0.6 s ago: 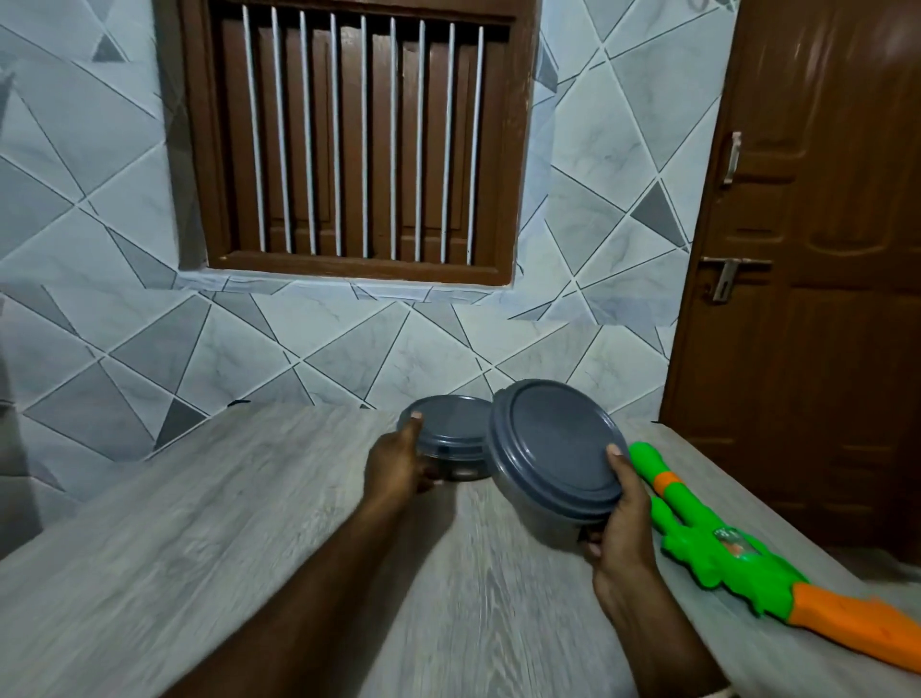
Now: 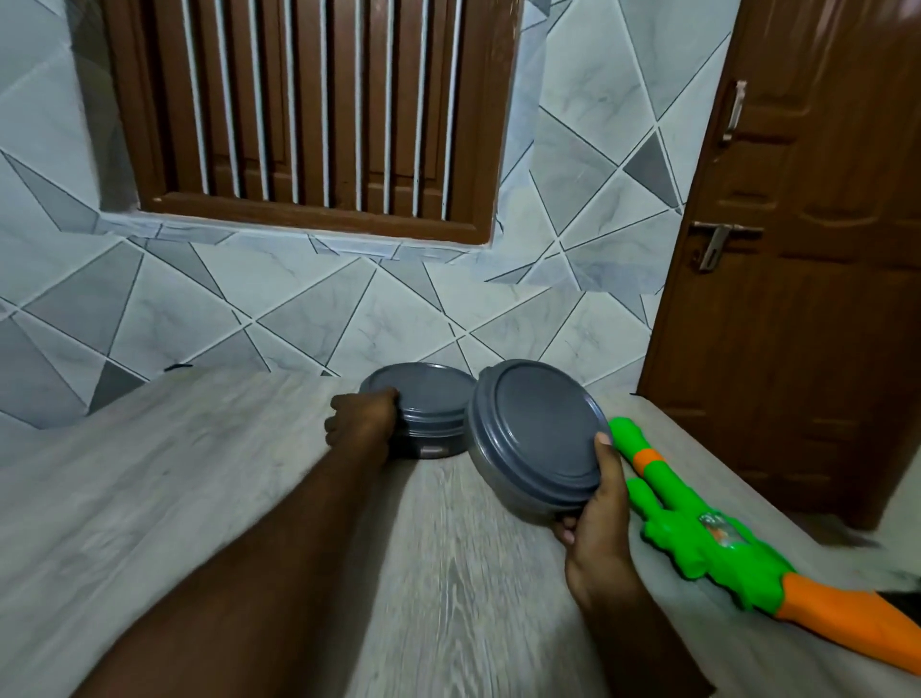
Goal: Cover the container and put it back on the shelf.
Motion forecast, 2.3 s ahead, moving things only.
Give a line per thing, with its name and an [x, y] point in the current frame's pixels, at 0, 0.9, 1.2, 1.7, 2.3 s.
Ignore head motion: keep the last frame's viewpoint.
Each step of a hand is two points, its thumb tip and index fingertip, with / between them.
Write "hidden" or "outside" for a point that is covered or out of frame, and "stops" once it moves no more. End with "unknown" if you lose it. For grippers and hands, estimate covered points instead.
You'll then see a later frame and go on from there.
round steel container with grey lid: [420, 409] [355, 399] [360, 376] [394, 314] [364, 169]
round steel container with grey lid: [537, 439] [512, 413] [529, 357] [494, 303] [499, 127]
left hand: [403, 383]/[357, 404] [321, 383]/[274, 393] [316, 342]/[271, 354] [376, 291]/[345, 306] [323, 143]/[295, 161]
right hand: [596, 436]/[571, 436] [607, 409]/[573, 442] [641, 350]/[598, 387] [549, 294]/[528, 317] [557, 80]/[540, 139]

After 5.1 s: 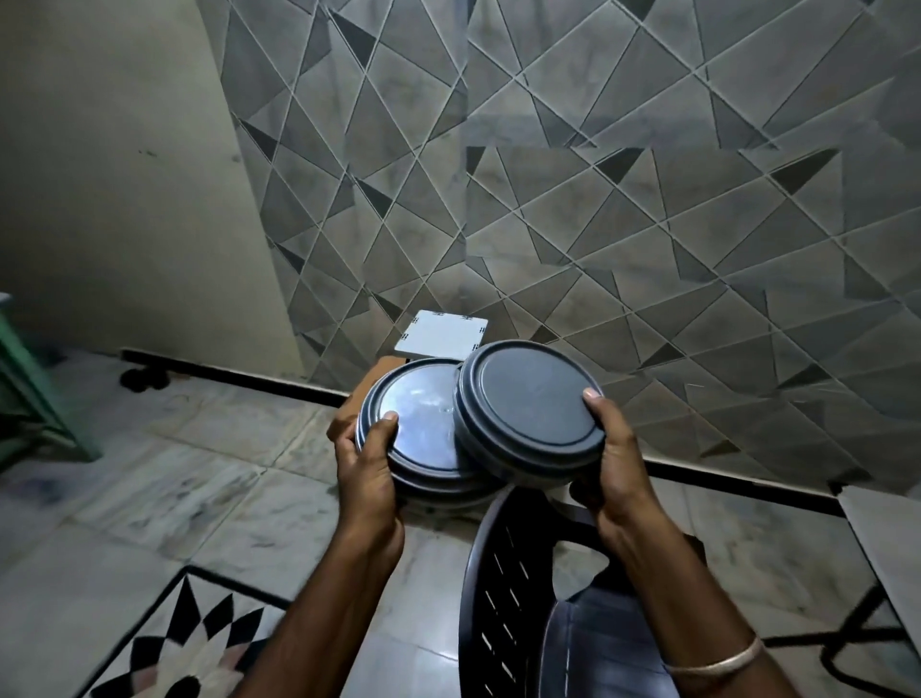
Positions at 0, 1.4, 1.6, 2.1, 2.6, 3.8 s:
round steel container with grey lid: [427, 430] [416, 287] [425, 297] [437, 312] [438, 327] [438, 319]
round steel container with grey lid: [530, 412] [448, 279] [453, 283] [457, 289] [455, 303] [423, 381]
left hand: [395, 416]/[378, 412] [403, 269]/[398, 278] [412, 281]/[405, 285] [423, 298]/[418, 301] [425, 311]/[419, 319] [405, 367]/[407, 370]
right hand: [584, 397]/[550, 406] [468, 274]/[462, 284] [470, 277]/[465, 290] [472, 287]/[466, 294] [470, 302]/[465, 306] [461, 390]/[456, 389]

